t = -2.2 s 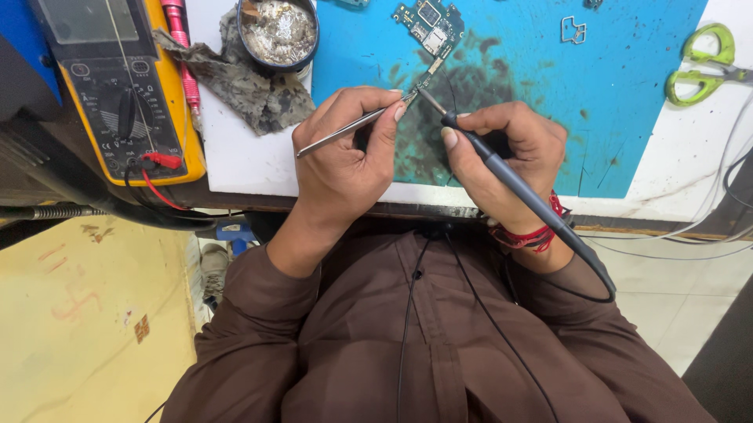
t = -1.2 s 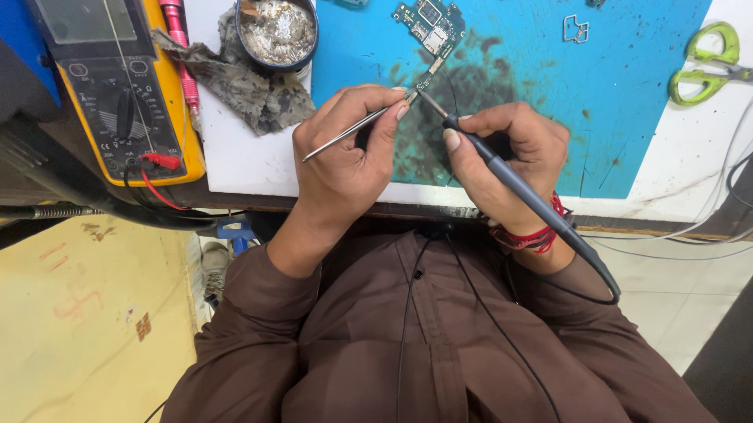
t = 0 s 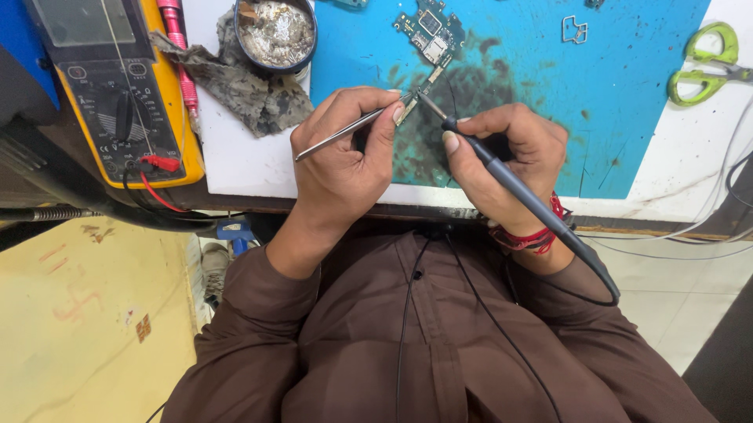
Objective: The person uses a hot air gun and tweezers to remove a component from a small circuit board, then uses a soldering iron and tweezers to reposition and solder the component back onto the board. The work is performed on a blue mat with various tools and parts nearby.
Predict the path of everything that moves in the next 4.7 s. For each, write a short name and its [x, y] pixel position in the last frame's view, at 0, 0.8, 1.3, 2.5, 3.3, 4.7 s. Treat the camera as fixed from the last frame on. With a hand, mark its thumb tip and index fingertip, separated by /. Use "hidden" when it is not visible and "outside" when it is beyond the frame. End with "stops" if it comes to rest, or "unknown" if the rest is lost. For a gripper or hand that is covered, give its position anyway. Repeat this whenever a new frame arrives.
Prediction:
metal tweezers: [349, 129] [367, 134] [375, 138] [375, 152] [374, 154] [386, 160]
dark grey soldering iron: [508, 179] [545, 164] [532, 164] [523, 164] [524, 163] [503, 147]
left hand: [398, 104]/[392, 96] [410, 117]/[404, 101] [415, 115]/[405, 98] [415, 116]/[412, 104] [416, 116]/[413, 108] [431, 138]/[425, 119]
right hand: [453, 132]/[466, 124] [490, 118]/[506, 116] [480, 113]/[498, 109] [468, 115]/[487, 111] [467, 116]/[486, 107] [470, 101]/[478, 69]

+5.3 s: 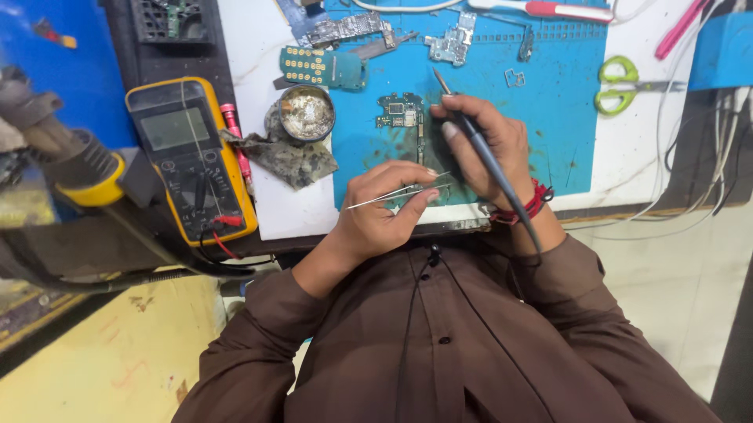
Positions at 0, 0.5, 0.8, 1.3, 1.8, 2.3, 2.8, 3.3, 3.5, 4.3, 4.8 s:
metal tweezers: [398, 194] [343, 190] [352, 167] [366, 153] stops
dark grey soldering iron: [485, 153] [452, 171] [477, 164] [483, 176] [481, 176] stops
L-shaped phone circuit board: [411, 121] [407, 141] [412, 138] [408, 120] stops
left hand: [429, 193]/[426, 179] [379, 173]/[368, 158] [388, 154]/[381, 139] [395, 135]/[390, 127] stops
right hand: [448, 126]/[446, 98] [421, 151]/[425, 118] [443, 133]/[447, 98] [446, 152]/[454, 140] [444, 154]/[454, 148] stops

